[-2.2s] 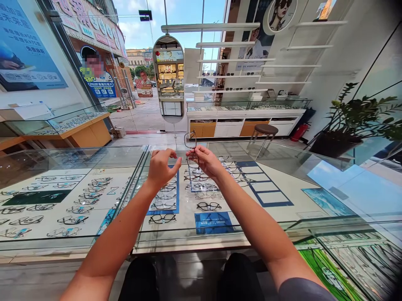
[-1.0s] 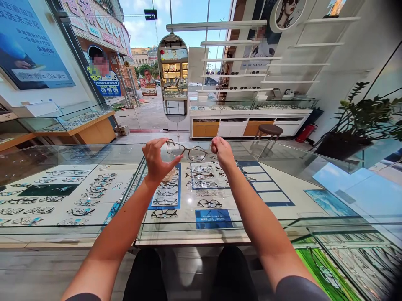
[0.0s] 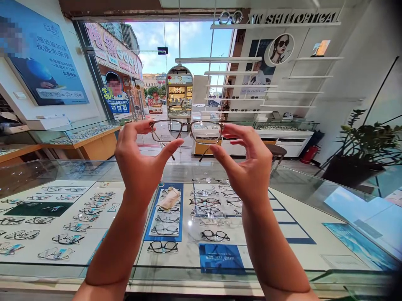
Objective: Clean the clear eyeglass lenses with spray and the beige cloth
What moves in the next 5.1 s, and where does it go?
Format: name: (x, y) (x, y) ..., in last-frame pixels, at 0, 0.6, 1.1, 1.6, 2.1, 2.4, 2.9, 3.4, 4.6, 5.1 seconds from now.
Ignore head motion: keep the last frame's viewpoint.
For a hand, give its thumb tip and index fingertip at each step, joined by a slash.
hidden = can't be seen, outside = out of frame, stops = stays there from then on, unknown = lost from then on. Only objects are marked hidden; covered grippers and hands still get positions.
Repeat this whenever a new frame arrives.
thin-framed clear eyeglasses: (188, 130) (191, 131) (193, 129) (194, 130) (197, 131) (198, 132) (199, 133) (200, 134) (200, 127) (200, 129)
left hand: (182, 140)/(153, 123) (180, 141)/(161, 122) (180, 140)/(166, 118) (181, 141)/(166, 121) (187, 142)/(168, 124) (188, 144)/(170, 126) (190, 147)/(171, 127) (191, 148)/(172, 127) (188, 142)/(173, 122) (189, 140)/(174, 124)
right hand: (211, 144)/(217, 124) (211, 143)/(218, 120) (215, 143)/(219, 118) (217, 143)/(220, 116) (217, 143)/(220, 118) (215, 144)/(220, 120) (214, 144)/(220, 121) (213, 144)/(219, 123) (214, 139)/(229, 108) (213, 141)/(228, 111)

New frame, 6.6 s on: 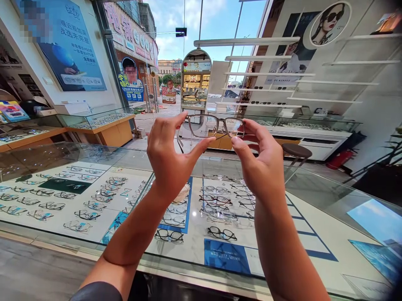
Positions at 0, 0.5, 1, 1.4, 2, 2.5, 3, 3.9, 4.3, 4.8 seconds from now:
left hand: (212, 138)/(188, 113) (206, 133)/(189, 112) (205, 133)/(178, 105) (208, 134)/(181, 105) (209, 136)/(181, 107) (213, 140)/(183, 108) (214, 141)/(183, 107) (209, 141)/(177, 114) (211, 143)/(178, 114) (203, 135)/(183, 114)
right hand: (231, 138)/(237, 120) (230, 139)/(252, 109) (256, 130)/(252, 110) (265, 126)/(254, 111) (262, 126)/(250, 116) (264, 126)/(252, 118) (265, 126)/(249, 117) (254, 124)/(244, 126) (250, 125)/(240, 127) (256, 124)/(244, 124)

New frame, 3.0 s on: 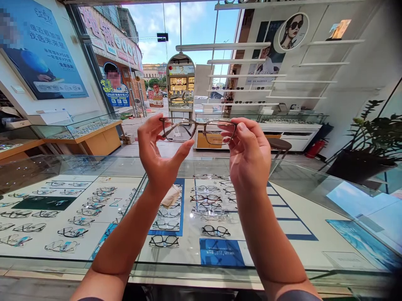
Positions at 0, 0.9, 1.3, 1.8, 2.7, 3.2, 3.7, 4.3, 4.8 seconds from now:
thin-framed clear eyeglasses: (199, 130) (192, 131) (192, 131) (193, 129) (201, 150) (204, 142) (201, 143) (208, 157) (206, 178)
left hand: (193, 143)/(161, 113) (189, 144)/(157, 120) (190, 145)/(158, 120) (183, 139)/(164, 119) (197, 157)/(182, 126) (194, 146)/(180, 125) (206, 143)/(199, 150) (204, 161)/(202, 162) (205, 177)/(204, 178)
right hand: (237, 126)/(224, 119) (228, 125)/(221, 127) (225, 126)/(218, 128) (229, 125)/(220, 125) (203, 145)/(205, 153) (207, 140)/(208, 146) (198, 153)/(194, 148) (237, 166)/(236, 161) (233, 167)/(231, 162)

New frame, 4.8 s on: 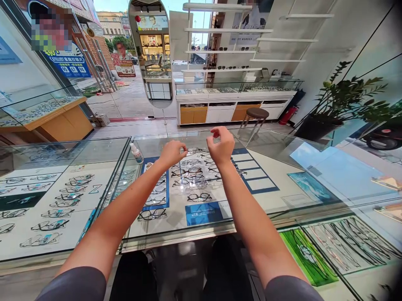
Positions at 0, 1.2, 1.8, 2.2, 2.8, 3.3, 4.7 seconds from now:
thin-framed clear eyeglasses: (187, 153) (187, 154) (183, 138) (170, 149) (169, 149) (169, 149) (161, 147)
left hand: (185, 152)/(185, 153) (189, 152)/(188, 154) (177, 142)/(183, 136) (165, 155)/(167, 151) (166, 152)/(167, 152) (168, 153)/(169, 153) (163, 151)/(163, 151)
right hand: (212, 138)/(210, 133) (206, 141)/(204, 138) (180, 143)/(183, 148) (172, 153)/(174, 155) (171, 152)/(176, 155) (177, 149)/(189, 133) (174, 158)/(171, 147)

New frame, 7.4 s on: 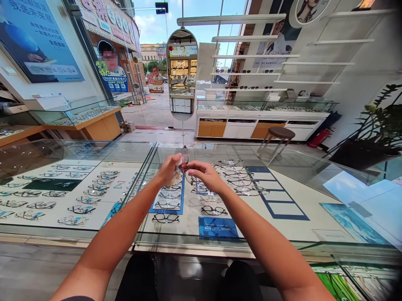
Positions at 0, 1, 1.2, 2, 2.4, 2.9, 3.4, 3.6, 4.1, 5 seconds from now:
thin-framed clear eyeglasses: (187, 162) (200, 152) (200, 152) (201, 151) (201, 151) (200, 151) (196, 153) (195, 154) (195, 152) (197, 150)
small spray bottle: (178, 163) (165, 149) (156, 151) (160, 154) stops
beige cleaning cloth: (175, 179) (175, 179) (175, 179) (175, 179) (172, 177) (177, 163) (185, 168) (186, 169) (185, 170) (193, 171)
left hand: (181, 152)/(182, 167) (172, 150)/(171, 151) (162, 151)/(160, 149) (159, 150)/(151, 142) (177, 175)/(174, 172) (174, 152)/(170, 157) (182, 158)/(181, 160) (186, 158)/(183, 162) (192, 159)/(186, 163) (195, 161)/(185, 166)
right hand: (187, 172)/(182, 170) (199, 158)/(193, 155) (198, 159)/(192, 156) (199, 158)/(194, 156) (200, 158)/(194, 155) (199, 157)/(194, 155) (195, 158)/(191, 157) stops

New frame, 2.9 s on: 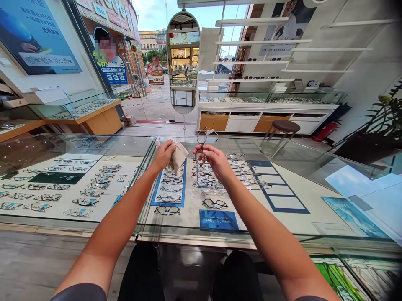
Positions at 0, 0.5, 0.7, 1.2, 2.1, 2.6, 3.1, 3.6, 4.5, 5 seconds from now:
beige cleaning cloth: (178, 156) (187, 163) (188, 163) (187, 165) (197, 165) (203, 163) (203, 163) (204, 156) (207, 169) (202, 156)
left hand: (175, 146)/(171, 151) (184, 152)/(183, 154) (188, 151)/(184, 156) (193, 153)/(187, 157) (196, 155)/(186, 160) (197, 153)/(197, 160) (199, 160)/(199, 159) (197, 155)/(195, 151) (196, 152)/(194, 159) (186, 145)/(192, 151)
right hand: (201, 151)/(196, 149) (197, 152)/(192, 151) (195, 153)/(191, 152) (196, 152)/(191, 151) (197, 151)/(190, 149) (198, 151)/(192, 149) (198, 151)/(189, 148) (195, 154)/(183, 147) (197, 153)/(192, 156) (208, 144)/(204, 146)

